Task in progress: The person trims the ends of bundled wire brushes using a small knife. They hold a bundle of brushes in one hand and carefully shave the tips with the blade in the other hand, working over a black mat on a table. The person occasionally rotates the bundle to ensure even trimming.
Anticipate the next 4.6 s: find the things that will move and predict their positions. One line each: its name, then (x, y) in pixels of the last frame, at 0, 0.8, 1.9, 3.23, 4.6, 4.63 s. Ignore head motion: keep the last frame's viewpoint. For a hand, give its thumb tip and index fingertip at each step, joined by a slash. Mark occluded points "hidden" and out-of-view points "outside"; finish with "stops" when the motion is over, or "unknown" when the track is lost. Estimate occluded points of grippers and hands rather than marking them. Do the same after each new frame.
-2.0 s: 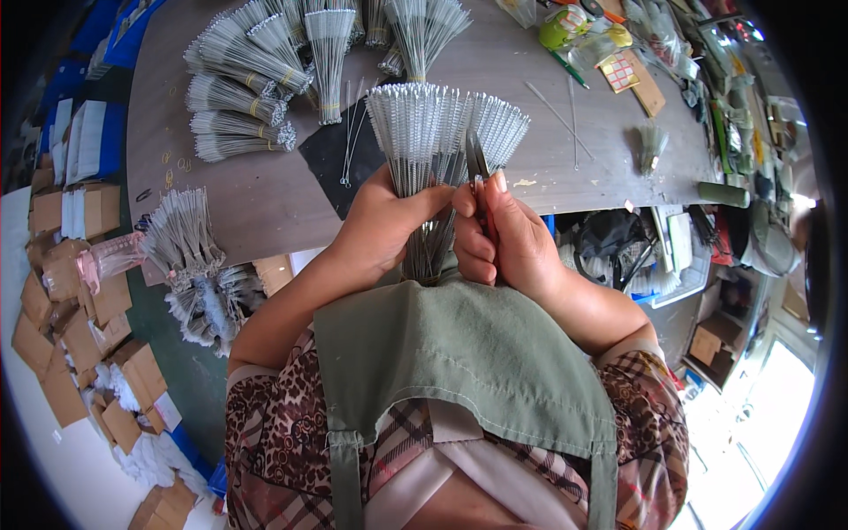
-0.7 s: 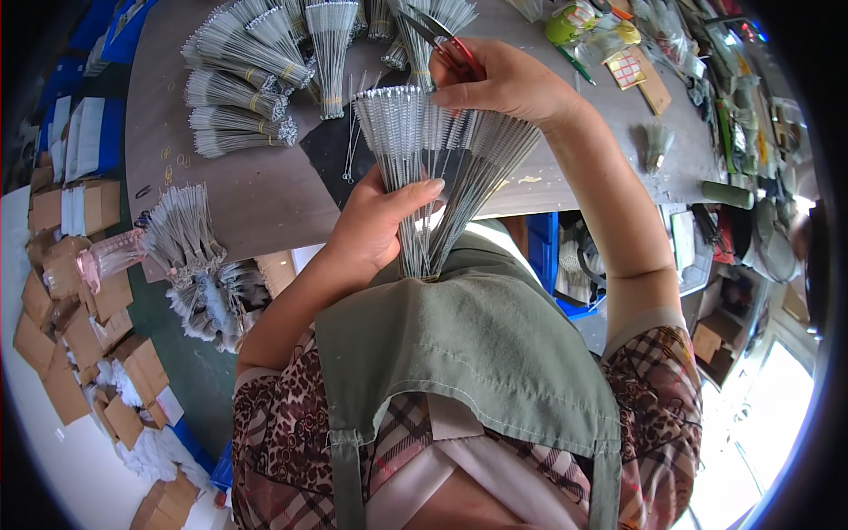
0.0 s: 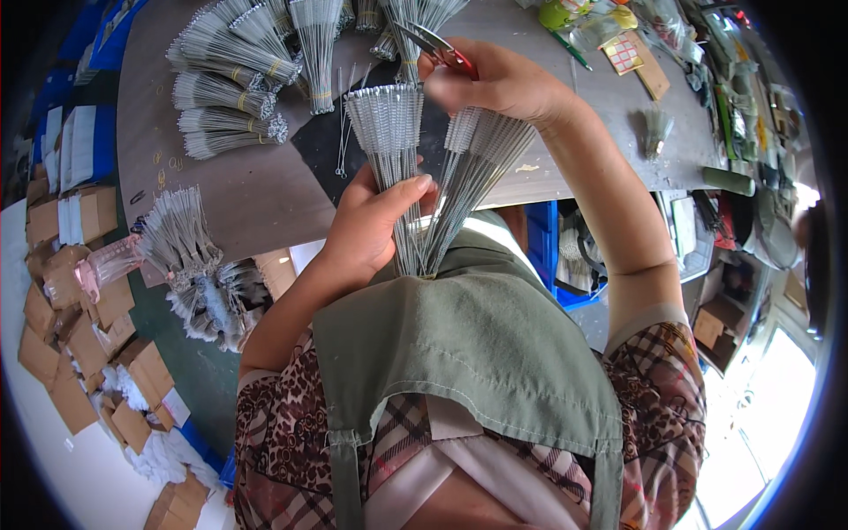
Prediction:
red-handled snips: (441, 50) (443, 31) (476, 176) (682, 461) (425, 47) (424, 47)
left hand: (420, 179)/(418, 166) (429, 184)/(427, 168) (433, 180)/(436, 155) (410, 184)/(410, 168) (424, 179)/(419, 163) (424, 178)/(418, 162)
right hand: (427, 97)/(438, 87) (438, 51)/(434, 71) (478, 190)/(487, 208) outside (401, 100)/(426, 91) (402, 100)/(426, 91)

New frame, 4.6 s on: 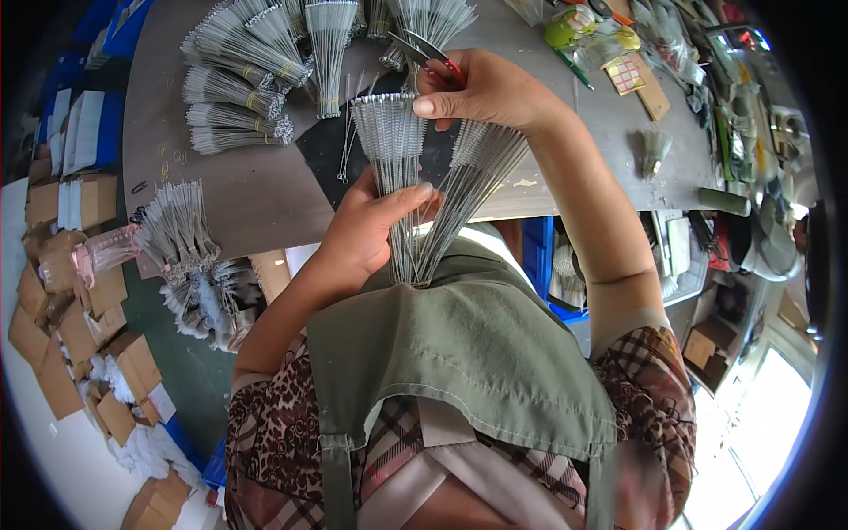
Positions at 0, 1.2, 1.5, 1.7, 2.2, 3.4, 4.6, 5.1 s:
red-handled snips: (435, 58) (438, 67) (445, 72) (431, 62) (442, 61) (460, 74) (450, 58) (467, 64)
right hand: (411, 107)/(434, 101) (421, 112)/(426, 100) (428, 118)/(429, 98) (429, 116)/(432, 98) (433, 110)/(432, 95) (453, 121)/(459, 105) (428, 115)/(461, 110) (439, 122)/(457, 107)

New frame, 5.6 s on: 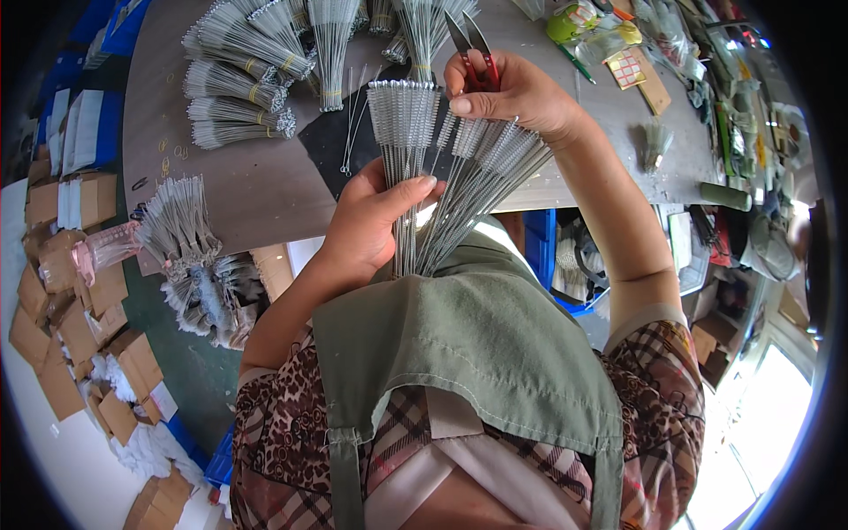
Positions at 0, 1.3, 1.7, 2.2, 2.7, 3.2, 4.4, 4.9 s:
red-handled snips: (474, 53) (492, 63) (485, 63) (483, 56) (481, 51) (506, 73) (505, 76) (498, 67)
right hand: (455, 111)/(452, 95) (472, 115)/(476, 99) (469, 112)/(474, 99) (461, 103)/(465, 93) (466, 98)/(476, 98) (479, 102)/(487, 106) (473, 111)/(490, 110) (474, 115)/(465, 93)

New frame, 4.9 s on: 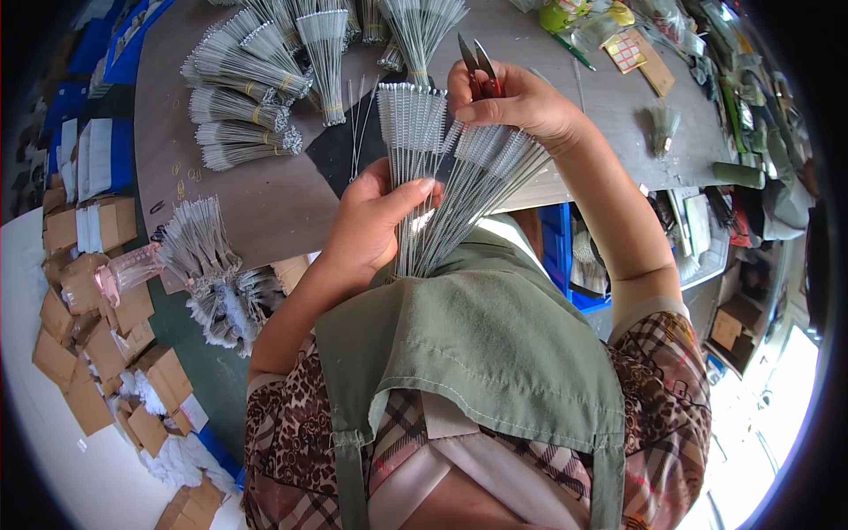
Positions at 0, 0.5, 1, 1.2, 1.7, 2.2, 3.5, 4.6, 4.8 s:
bundle of wire brushes: (440, 167) (440, 165) (445, 168) (441, 171) (442, 173) (431, 181) (416, 191) (428, 188) (432, 189)
red-handled snips: (481, 69) (484, 70) (449, 50) (456, 52) (468, 58) (480, 51) (485, 71) (483, 75) (491, 81)
left hand: (425, 183)/(428, 169) (421, 178)/(421, 166) (430, 176)/(435, 165) (422, 175)/(427, 165) (426, 180)/(428, 172) (415, 197)/(421, 175) (405, 182)/(401, 161) (418, 176)/(422, 167) (420, 177)/(423, 164)
right hand: (463, 120)/(452, 99) (460, 102)/(455, 103) (427, 80)/(452, 95) (440, 99)/(456, 103) (447, 109)/(447, 97) (449, 112)/(449, 100) (453, 122)/(452, 112) (456, 115)/(457, 109) (465, 114)/(463, 116)

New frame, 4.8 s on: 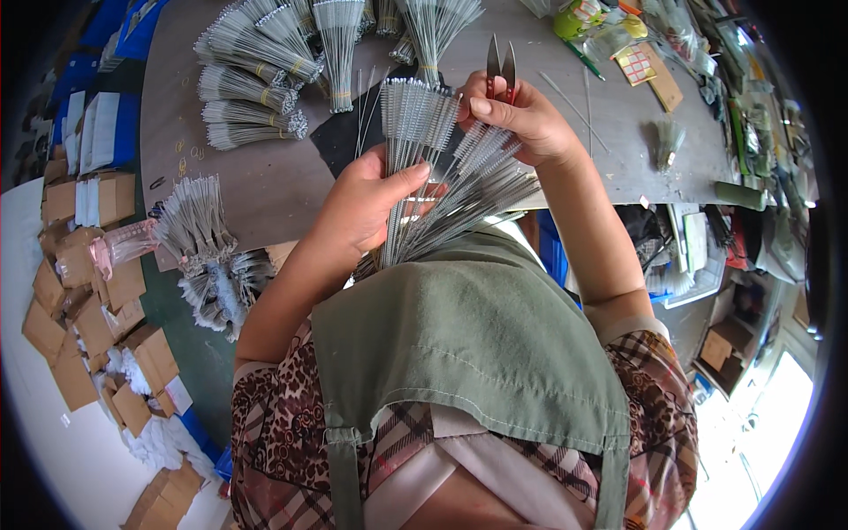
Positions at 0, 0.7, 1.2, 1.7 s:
bundle of wire brushes: (435, 178) (440, 158) (440, 166) (442, 171)
red-handled snips: (501, 76) (460, 14) (459, 43) (451, 60)
left hand: (424, 166)/(427, 153) (435, 143)/(437, 136) (422, 161)/(422, 152) (420, 168)/(429, 165)
right hand: (473, 105)/(471, 108) (430, 61)/(440, 66) (439, 89)/(445, 86) (440, 105)/(437, 98)

